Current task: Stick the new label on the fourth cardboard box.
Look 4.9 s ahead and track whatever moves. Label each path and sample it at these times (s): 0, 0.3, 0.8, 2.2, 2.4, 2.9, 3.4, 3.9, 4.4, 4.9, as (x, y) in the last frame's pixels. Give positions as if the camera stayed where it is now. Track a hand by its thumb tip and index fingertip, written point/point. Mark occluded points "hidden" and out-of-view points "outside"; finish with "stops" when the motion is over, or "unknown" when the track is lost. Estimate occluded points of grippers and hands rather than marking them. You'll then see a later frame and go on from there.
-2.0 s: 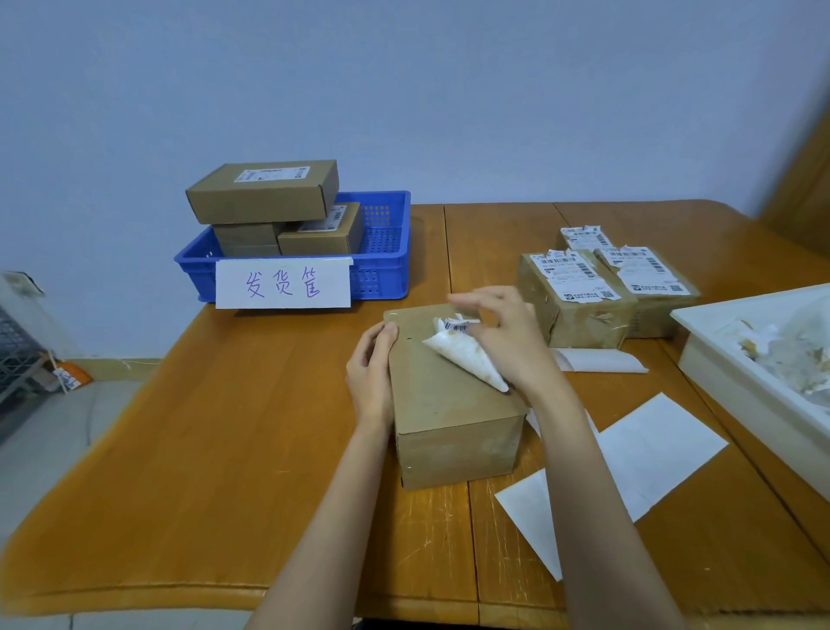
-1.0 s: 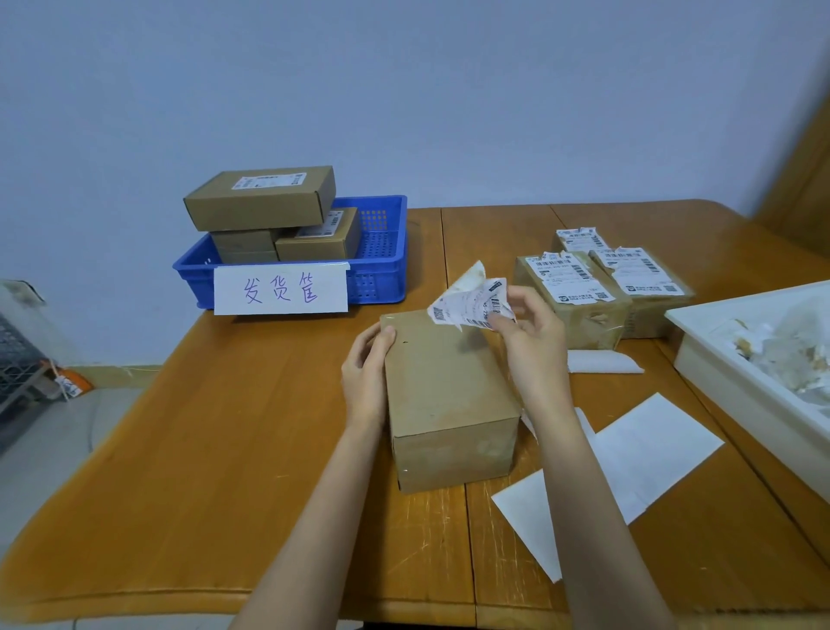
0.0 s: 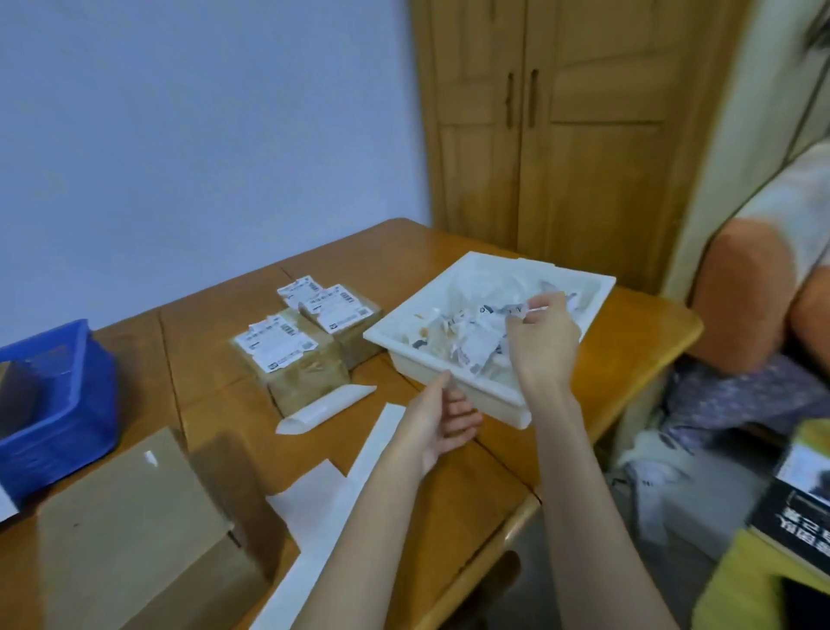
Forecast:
crumpled old shipping label: (485, 338) (504, 339) stops
new white shipping label: hidden hidden hidden (339, 432) (336, 447) (325, 435) (324, 437) (330, 435) (333, 428) (333, 450)
long white label backing strip: (331, 526) (331, 526) (331, 526) (335, 522) (334, 528) (334, 530) (335, 529) (335, 531) (335, 505) (349, 441)
left hand: (449, 372)/(467, 397) (451, 378)/(466, 388) (351, 426)/(339, 422) (336, 385)/(336, 393) (333, 393)/(332, 390) (310, 399)/(318, 394) (311, 395)/(318, 396) (313, 398)/(326, 400) (314, 412)/(322, 424) (311, 419)/(309, 414)
right hand: (520, 315)/(530, 305) (511, 325)/(537, 303) (359, 386)/(340, 383) (359, 379)/(360, 382) (335, 404)/(339, 398) (320, 409)/(327, 404) (325, 412)/(326, 409) (320, 396)/(328, 403) (359, 367)/(357, 381) (398, 337)/(391, 357)

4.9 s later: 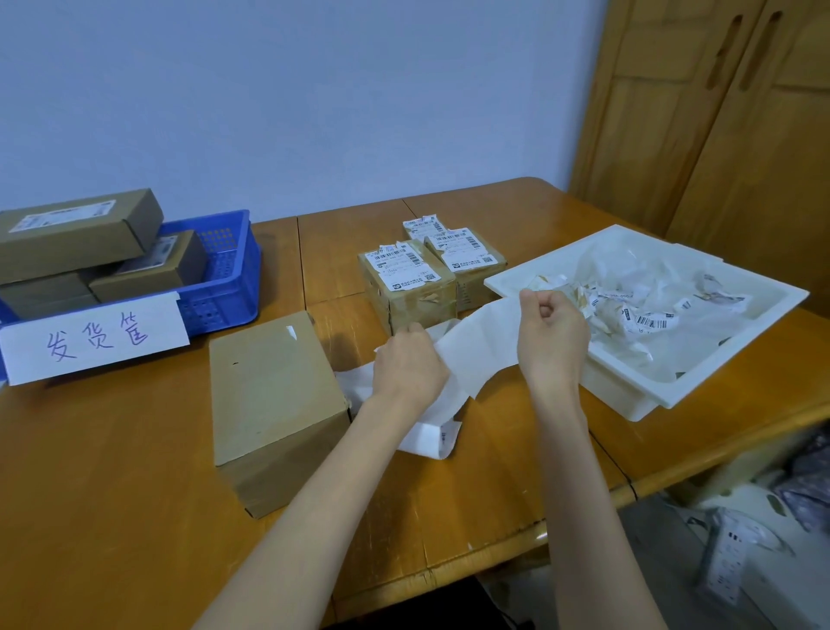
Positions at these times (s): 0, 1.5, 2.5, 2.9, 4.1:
new white shipping label: (434, 377) (453, 266) (228, 278) (234, 298) (268, 364)
long white label backing strip: (460, 370) (418, 406) stops
left hand: (423, 343)/(420, 338) (393, 296)/(410, 272) (176, 280)/(145, 279) (169, 285)/(132, 284) (222, 336)/(209, 329)
right hand: (531, 287)/(518, 306) (508, 265)/(491, 256) (318, 294)/(289, 313) (262, 271)/(279, 275) (292, 351)/(306, 373)

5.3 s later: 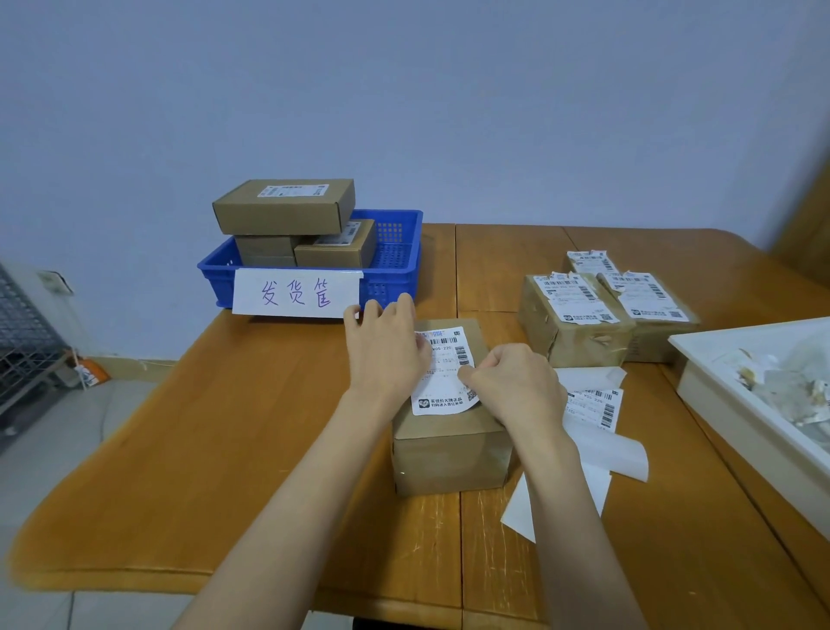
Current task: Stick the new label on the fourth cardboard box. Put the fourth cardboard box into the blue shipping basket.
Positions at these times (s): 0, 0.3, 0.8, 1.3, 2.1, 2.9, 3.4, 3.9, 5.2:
plain brown cardboard box: (450, 416) (450, 416) (450, 416) (450, 416) (450, 416) (432, 384) (389, 220) (380, 205) (384, 228)
new white shipping label: (442, 372) (445, 370) (436, 372) (441, 372) (441, 376) (431, 343) (392, 194) (375, 185) hidden
left hand: (416, 328)/(406, 318) (415, 333)/(385, 327) (422, 337)/(414, 313) (432, 340)/(418, 298) (438, 426)/(422, 328) (414, 360)/(385, 357) (367, 202)/(357, 212) (355, 209)/(354, 222) (370, 261)/(364, 254)
right hand: (466, 365)/(477, 382) (457, 365)/(502, 386) (432, 354)/(430, 328) (443, 345)/(458, 308) (450, 382)/(459, 331) (450, 361)/(467, 348) (405, 208)/(414, 211) (387, 182)/(402, 190) (352, 236)/(385, 218)

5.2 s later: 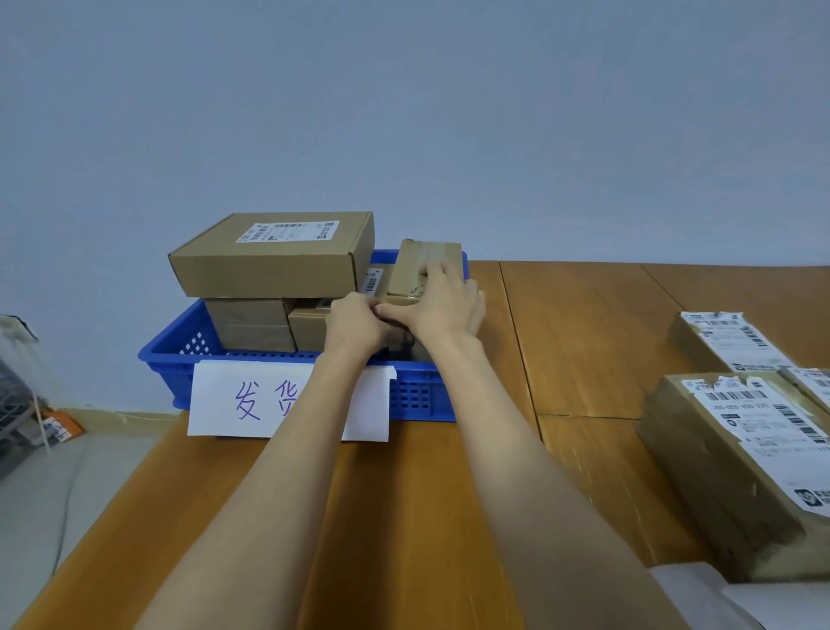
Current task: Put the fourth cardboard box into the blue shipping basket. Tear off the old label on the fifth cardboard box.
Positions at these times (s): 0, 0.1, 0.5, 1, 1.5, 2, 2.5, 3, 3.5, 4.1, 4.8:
worn taped cardboard box with label: (746, 468) (746, 468) (746, 468) (746, 468) (754, 469) (766, 455) (591, 569) outside outside outside outside
left hand: (402, 337)/(392, 324) (400, 335)/(390, 321) (413, 327)/(386, 291) (414, 292)/(385, 270) (784, 432)/(670, 425) outside/(678, 389) (593, 562)/(506, 503) outside/(461, 567) (507, 584)/(519, 557) (494, 603)/outside (499, 608)/outside
right hand: (375, 302)/(423, 270) (377, 303)/(425, 269) (426, 310)/(465, 291) (457, 301)/(494, 277) outside outside outside/(712, 464) outside/(650, 558) outside/(637, 531) (548, 602)/(523, 613) (558, 611)/(529, 607)

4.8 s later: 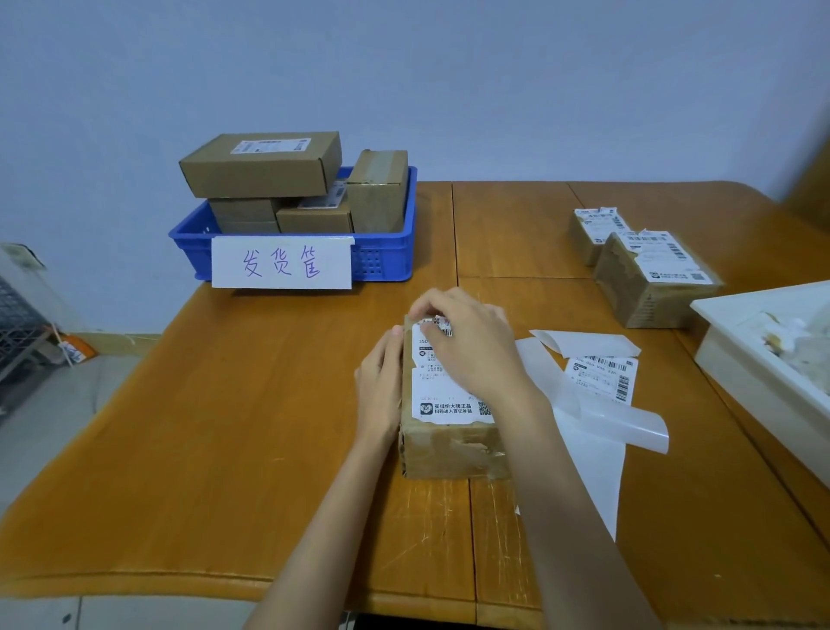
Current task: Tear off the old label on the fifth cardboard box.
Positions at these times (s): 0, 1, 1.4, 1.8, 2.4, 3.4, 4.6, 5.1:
left hand: (400, 326)/(422, 360) (402, 328)/(425, 357) (408, 318)/(429, 326) (414, 328)/(428, 340) (409, 325)/(424, 361) stops
right hand: (426, 318)/(410, 314) (425, 327)/(418, 331) (421, 325)/(418, 328) (419, 326)/(418, 330) (425, 331)/(408, 320) (438, 314)/(432, 303) (418, 330)/(426, 355) (407, 325)/(432, 355)

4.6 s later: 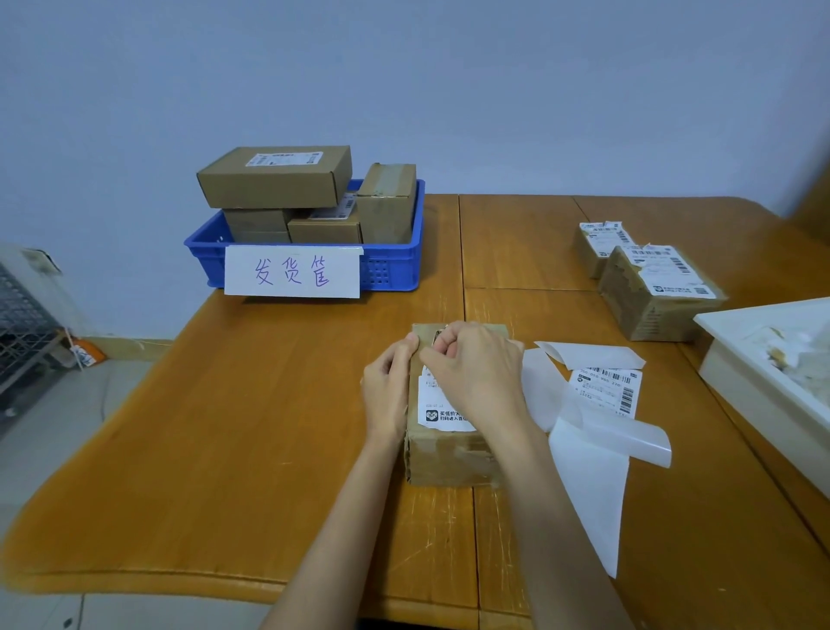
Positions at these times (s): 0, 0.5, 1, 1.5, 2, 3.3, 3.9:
right hand: (425, 339)/(432, 363) (415, 333)/(438, 364) (410, 345)/(433, 375) (435, 351)/(446, 371) (419, 330)/(446, 371) (502, 344)/(483, 324) (486, 325)/(479, 327)

